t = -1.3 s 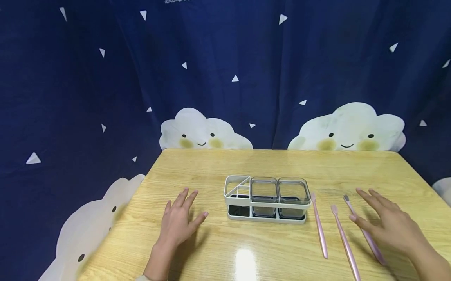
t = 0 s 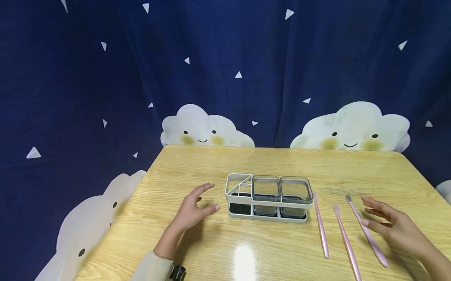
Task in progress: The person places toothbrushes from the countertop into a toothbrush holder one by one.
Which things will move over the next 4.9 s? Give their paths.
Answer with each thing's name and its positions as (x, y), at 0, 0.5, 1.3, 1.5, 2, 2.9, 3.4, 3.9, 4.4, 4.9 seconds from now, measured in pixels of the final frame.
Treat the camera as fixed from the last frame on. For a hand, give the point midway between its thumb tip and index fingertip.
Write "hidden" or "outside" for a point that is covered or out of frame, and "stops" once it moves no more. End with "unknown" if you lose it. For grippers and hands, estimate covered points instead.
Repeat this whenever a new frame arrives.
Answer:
lilac toothbrush with gray bristles: (366, 231) (366, 231) (366, 231) (366, 231) (366, 231) (363, 228) (364, 228) (370, 224) (369, 220) (365, 215)
left hand: (219, 195) (225, 191) (230, 187) stops
right hand: (363, 208) (363, 210) (360, 213) (360, 216) (359, 217) (358, 218) (360, 218) (360, 212) (364, 208) (360, 203)

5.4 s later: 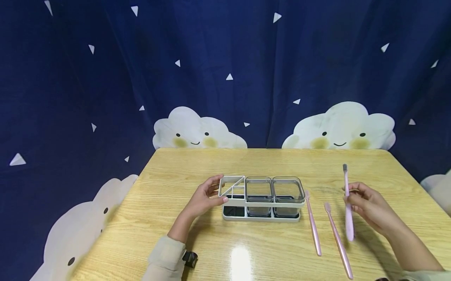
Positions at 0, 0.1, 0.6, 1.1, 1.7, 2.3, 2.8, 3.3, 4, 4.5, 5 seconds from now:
lilac toothbrush with gray bristles: (348, 202) (346, 201) (340, 191) (331, 179) (312, 173) (286, 168) (270, 165) (258, 170) (247, 176) (243, 184) (243, 186)
right hand: (346, 194) (345, 193) (341, 184) (333, 173) (314, 168) (288, 164) (273, 163) (261, 167) (248, 173) (246, 180) (246, 182)

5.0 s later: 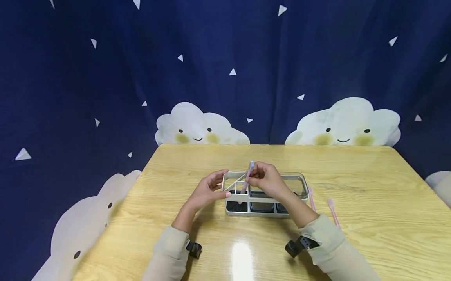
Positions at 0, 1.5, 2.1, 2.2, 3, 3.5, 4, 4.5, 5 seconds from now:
right hand: (250, 178) (276, 178) (296, 181) (298, 182) (320, 191) (336, 197) (345, 203) (343, 209) (343, 218)

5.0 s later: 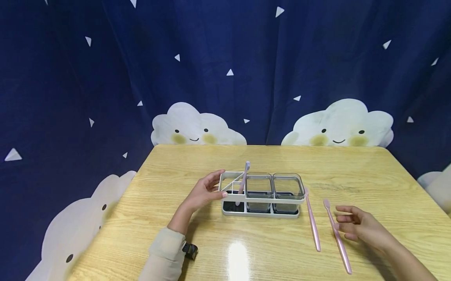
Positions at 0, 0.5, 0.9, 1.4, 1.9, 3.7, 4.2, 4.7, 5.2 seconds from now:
pink toothbrush: (338, 237) (338, 237) (337, 236) (336, 235) (337, 234) hidden (335, 213) (333, 195) (323, 179)
right hand: (338, 217) (336, 224) stops

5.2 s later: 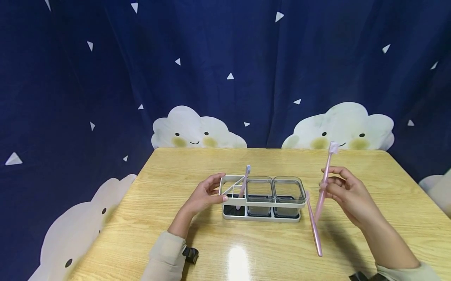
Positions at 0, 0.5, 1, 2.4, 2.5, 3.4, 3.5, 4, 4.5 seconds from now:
pink toothbrush: (324, 183) (309, 176) (288, 175) (250, 177) (247, 179) (243, 186) stops
right hand: (324, 178) (308, 172) (287, 174) (252, 172) (249, 174) (245, 183) (246, 182) (250, 179) (265, 180)

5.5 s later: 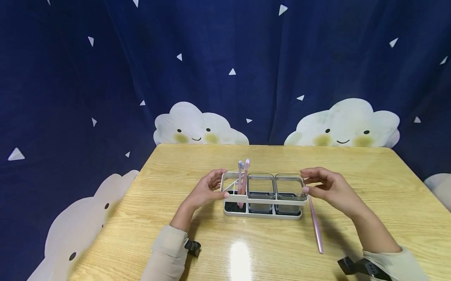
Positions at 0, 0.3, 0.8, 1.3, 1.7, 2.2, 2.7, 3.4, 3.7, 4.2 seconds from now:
pink toothbrush: (315, 221) (315, 221) (315, 221) (315, 221) (315, 221) (315, 221) (315, 221) (316, 220) (319, 220) (325, 216)
right hand: (304, 181) (315, 181) (324, 189) (323, 202) (320, 208) (318, 213) (315, 215) (316, 215) (318, 214) (323, 209)

